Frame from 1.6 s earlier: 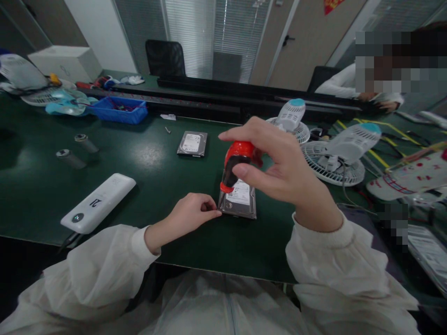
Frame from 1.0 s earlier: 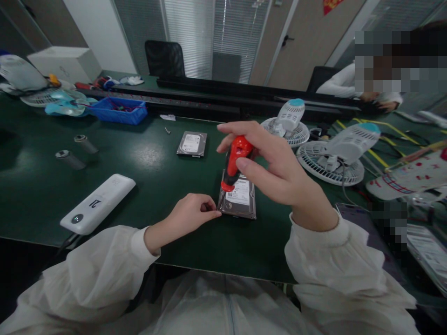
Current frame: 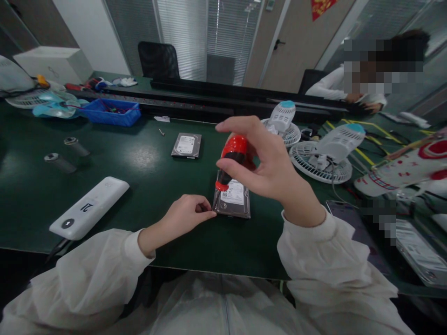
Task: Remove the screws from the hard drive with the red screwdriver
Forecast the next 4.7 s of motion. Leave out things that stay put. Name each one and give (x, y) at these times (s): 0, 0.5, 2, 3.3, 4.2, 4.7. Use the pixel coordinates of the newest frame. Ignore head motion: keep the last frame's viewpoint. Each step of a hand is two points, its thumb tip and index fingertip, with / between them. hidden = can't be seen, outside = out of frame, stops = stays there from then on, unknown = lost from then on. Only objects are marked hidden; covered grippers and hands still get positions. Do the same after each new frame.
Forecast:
right hand: (221, 162)/(213, 135) (214, 168)/(217, 140) (219, 166)/(212, 145) (229, 166)/(210, 128) (231, 165)/(210, 127) (229, 165)/(213, 141)

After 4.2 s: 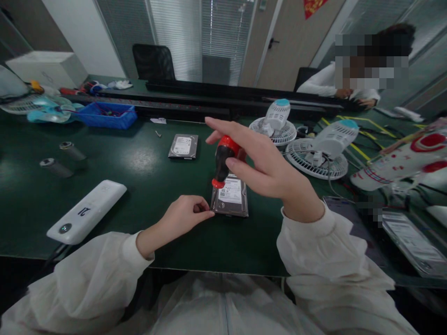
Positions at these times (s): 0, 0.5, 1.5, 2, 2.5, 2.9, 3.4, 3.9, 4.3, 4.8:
right hand: (225, 164)/(202, 127) (223, 164)/(207, 141) (224, 159)/(201, 135) (224, 162)/(204, 138) (224, 163)/(208, 136) (227, 173)/(208, 146) (222, 167)/(209, 141) (223, 168)/(206, 142) (217, 168)/(208, 138) (222, 159)/(208, 135)

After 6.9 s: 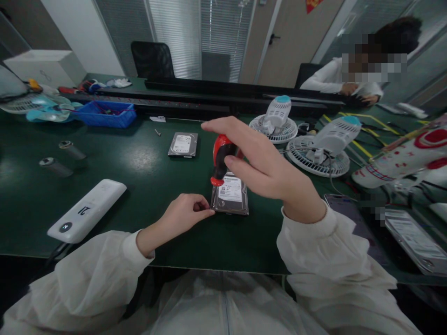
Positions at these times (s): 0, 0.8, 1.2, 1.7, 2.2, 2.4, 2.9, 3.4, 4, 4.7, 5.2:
right hand: (223, 158)/(203, 135) (209, 165)/(214, 148) (213, 169)/(214, 141) (212, 166)/(214, 141) (210, 165)/(213, 144) (223, 157)/(208, 144) (232, 149)/(210, 130) (224, 152)/(215, 140) (219, 161)/(212, 137) (213, 171)/(206, 145) (218, 167)/(206, 137)

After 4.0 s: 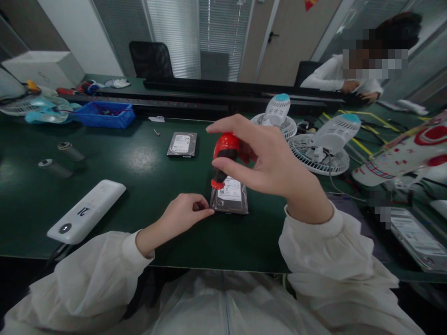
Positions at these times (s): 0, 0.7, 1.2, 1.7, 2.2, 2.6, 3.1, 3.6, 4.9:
red and black screwdriver: (222, 165) (222, 169) (222, 167) (225, 168) (223, 168) (225, 168) (280, 125) (289, 205) (266, 222)
left hand: (214, 210)/(208, 212) (213, 210)/(208, 212) (213, 210)/(208, 213) (214, 210)/(208, 212) (214, 210)/(208, 212) (214, 210)/(208, 212) (213, 211)/(207, 213) (212, 212)/(207, 213) (210, 211)/(210, 194)
right hand: (217, 160)/(209, 137) (211, 170)/(204, 144) (216, 167)/(204, 136) (221, 168)/(207, 138) (220, 170)/(205, 141) (223, 167)/(213, 146) (277, 133)/(278, 102) (281, 213)/(293, 209) (271, 175)/(270, 177)

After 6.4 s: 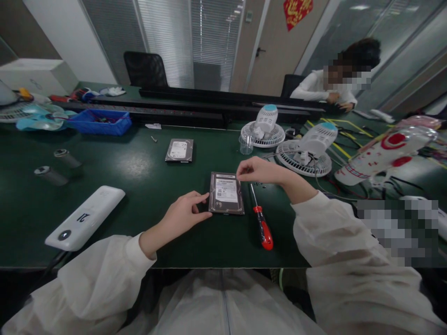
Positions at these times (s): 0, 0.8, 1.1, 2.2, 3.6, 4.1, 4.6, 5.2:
red and black screwdriver: (261, 221) (261, 221) (261, 221) (261, 221) (262, 222) (310, 200) (323, 117) (229, 151)
right hand: (237, 179)/(237, 180) (212, 188)/(211, 190) (211, 189)/(211, 190) (210, 189)/(211, 191) (257, 237)/(268, 238) (316, 204)/(326, 192) (325, 103)/(381, 52) (221, 154)/(224, 131)

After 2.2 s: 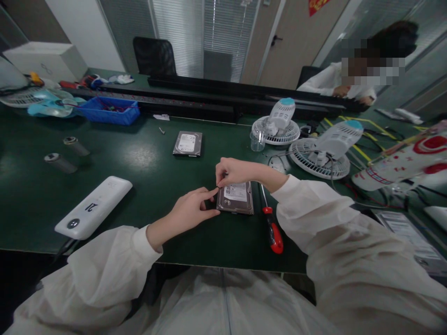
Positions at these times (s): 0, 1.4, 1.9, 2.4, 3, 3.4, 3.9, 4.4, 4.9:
red and black screwdriver: (271, 222) (271, 223) (330, 206) (364, 113) (244, 147) (242, 149) (241, 149) (241, 148) (235, 147)
right hand: (219, 186)/(219, 188) (265, 239)/(277, 240) (338, 212)/(350, 199) (375, 94)/outside (235, 151)/(243, 124) (235, 152)/(240, 127) (233, 152)/(239, 126) (232, 151)/(239, 126) (232, 148)/(224, 116)

